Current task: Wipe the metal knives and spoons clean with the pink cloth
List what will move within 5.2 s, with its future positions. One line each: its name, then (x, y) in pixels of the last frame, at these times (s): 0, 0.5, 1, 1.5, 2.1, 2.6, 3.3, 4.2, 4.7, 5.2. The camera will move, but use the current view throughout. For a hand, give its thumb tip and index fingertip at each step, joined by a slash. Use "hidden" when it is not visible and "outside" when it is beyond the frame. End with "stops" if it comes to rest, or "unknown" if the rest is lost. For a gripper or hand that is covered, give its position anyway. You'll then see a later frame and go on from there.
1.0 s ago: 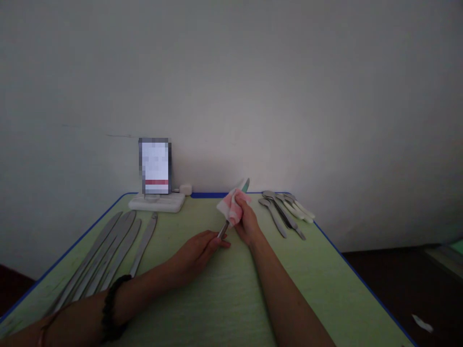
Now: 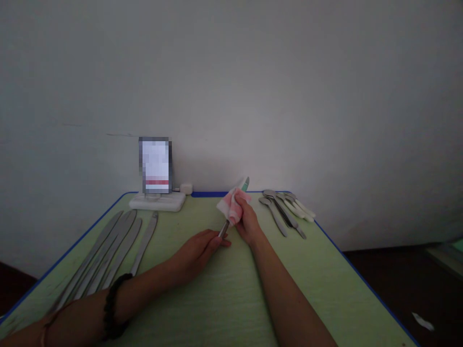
metal table knife: (234, 208) (234, 208) (233, 210) (233, 210) (233, 210) (233, 210) (231, 217) (232, 217) (234, 213) (233, 207)
pink and white cloth: (232, 205) (232, 205) (231, 205) (232, 205) (231, 205) (231, 206) (229, 208) (227, 214) (231, 211) (237, 204)
left hand: (221, 237)/(230, 245) (221, 238)/(230, 245) (221, 238)/(230, 244) (221, 238)/(230, 244) (221, 238)/(230, 244) (221, 238)/(230, 244) (224, 238)/(229, 250) (225, 240)/(223, 253) (223, 246)/(225, 248) (215, 228)/(219, 222)
right hand: (235, 195)/(230, 198) (235, 195)/(230, 198) (235, 195)/(229, 198) (235, 195)/(230, 198) (234, 195)/(229, 198) (234, 196)/(230, 199) (231, 197)/(227, 203) (229, 203)/(226, 215) (235, 201)/(230, 214) (238, 201)/(235, 203)

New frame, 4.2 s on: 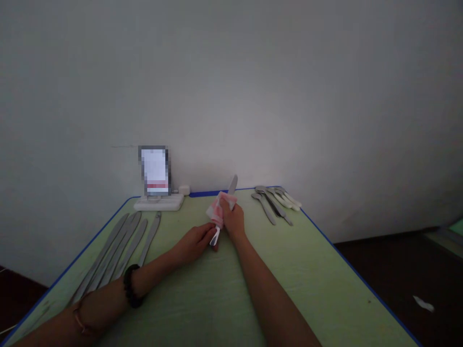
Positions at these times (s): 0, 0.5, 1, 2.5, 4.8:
metal table knife: (224, 210) (226, 207) (225, 201) (231, 217) (225, 220)
pink and white cloth: (220, 208) (224, 206) (228, 199) (242, 201) (228, 202)
left hand: (218, 229)/(218, 241) (217, 235)/(219, 237) (209, 220)/(213, 216) (215, 236)/(211, 235) (219, 241)/(211, 248)
right hand: (222, 199)/(220, 210) (226, 197)/(223, 208) (228, 196)/(227, 199) (245, 194)/(239, 198) (232, 195)/(224, 200)

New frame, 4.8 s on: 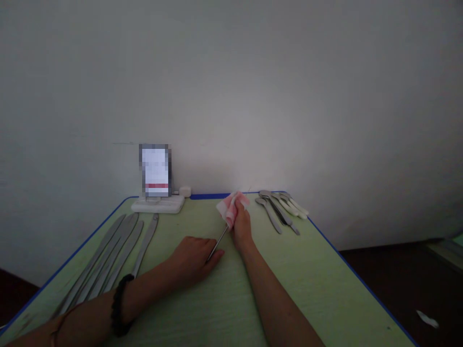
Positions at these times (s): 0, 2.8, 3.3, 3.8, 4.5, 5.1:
metal table knife: (228, 227) (231, 225) (229, 218) (237, 223) (239, 229) (234, 226)
pink and white cloth: (232, 207) (240, 206) (227, 212) (249, 205) (251, 207) (241, 205)
left hand: (222, 250)/(213, 256) (219, 247)/(210, 256) (219, 240)/(210, 252) (220, 240)/(212, 258) (219, 243)/(209, 262) (218, 252)/(222, 240)
right hand: (236, 200)/(228, 204) (246, 197)/(241, 197) (230, 200)/(226, 209) (254, 194)/(247, 197) (258, 193)/(249, 199) (244, 197)/(243, 196)

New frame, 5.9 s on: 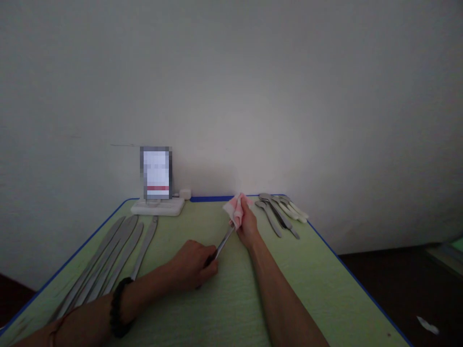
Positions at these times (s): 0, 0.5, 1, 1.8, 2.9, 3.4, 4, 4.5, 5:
metal table knife: (228, 235) (234, 232) (229, 234) (230, 232) (233, 212) (236, 216) (234, 211) (237, 208) (233, 209)
pink and white cloth: (235, 209) (249, 209) (243, 207) (242, 207) (232, 211) (233, 210) (224, 216) stops
left hand: (216, 259)/(209, 267) (218, 260)/(209, 272) (218, 257)/(207, 269) (221, 252)/(210, 265) (217, 230)/(210, 248) (219, 233)/(211, 252) (218, 234)/(214, 245) (216, 235)/(203, 237) (215, 234)/(214, 217)
right hand: (241, 197)/(235, 205) (260, 196)/(246, 201) (252, 194)/(242, 200) (250, 196)/(241, 200) (243, 199)/(230, 211) (238, 205)/(230, 207) (228, 210)/(222, 214) stops

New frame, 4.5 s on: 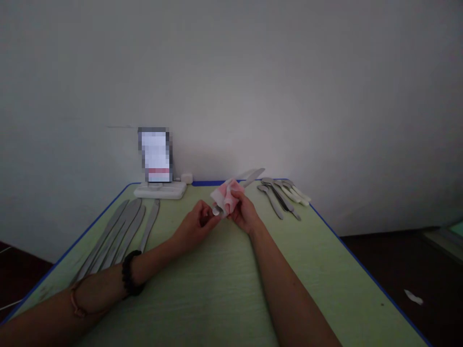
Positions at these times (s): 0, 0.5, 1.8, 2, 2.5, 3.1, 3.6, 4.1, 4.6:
left hand: (218, 216)/(206, 217) (217, 215)/(216, 199) (218, 214)/(216, 218) (219, 216)/(219, 219) (216, 219)/(220, 218) (216, 221)/(225, 217) (218, 218)/(221, 210) (218, 217)/(220, 209) (215, 215)/(218, 206)
right hand: (230, 191)/(223, 194) (228, 191)/(223, 196) (223, 193)/(220, 201) (224, 191)/(221, 196) (225, 191)/(222, 196) (227, 195)/(223, 196) (223, 196)/(222, 196) (223, 196)/(223, 197) (219, 203)/(218, 199)

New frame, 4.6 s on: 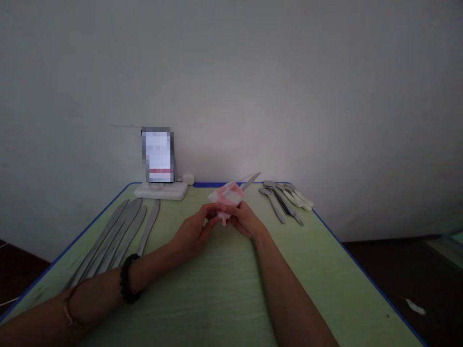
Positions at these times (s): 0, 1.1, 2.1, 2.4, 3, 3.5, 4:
left hand: (216, 218)/(219, 209) (215, 217)/(216, 212) (217, 219)/(215, 224) (217, 219)/(216, 222) (216, 225)/(216, 229) (219, 219)/(217, 236) (210, 213)/(209, 224)
right hand: (221, 207)/(220, 202) (220, 204)/(220, 204) (228, 195)/(225, 199) (225, 200)/(225, 198) (224, 202)/(225, 201) (228, 202)/(226, 199) (222, 203)/(219, 199)

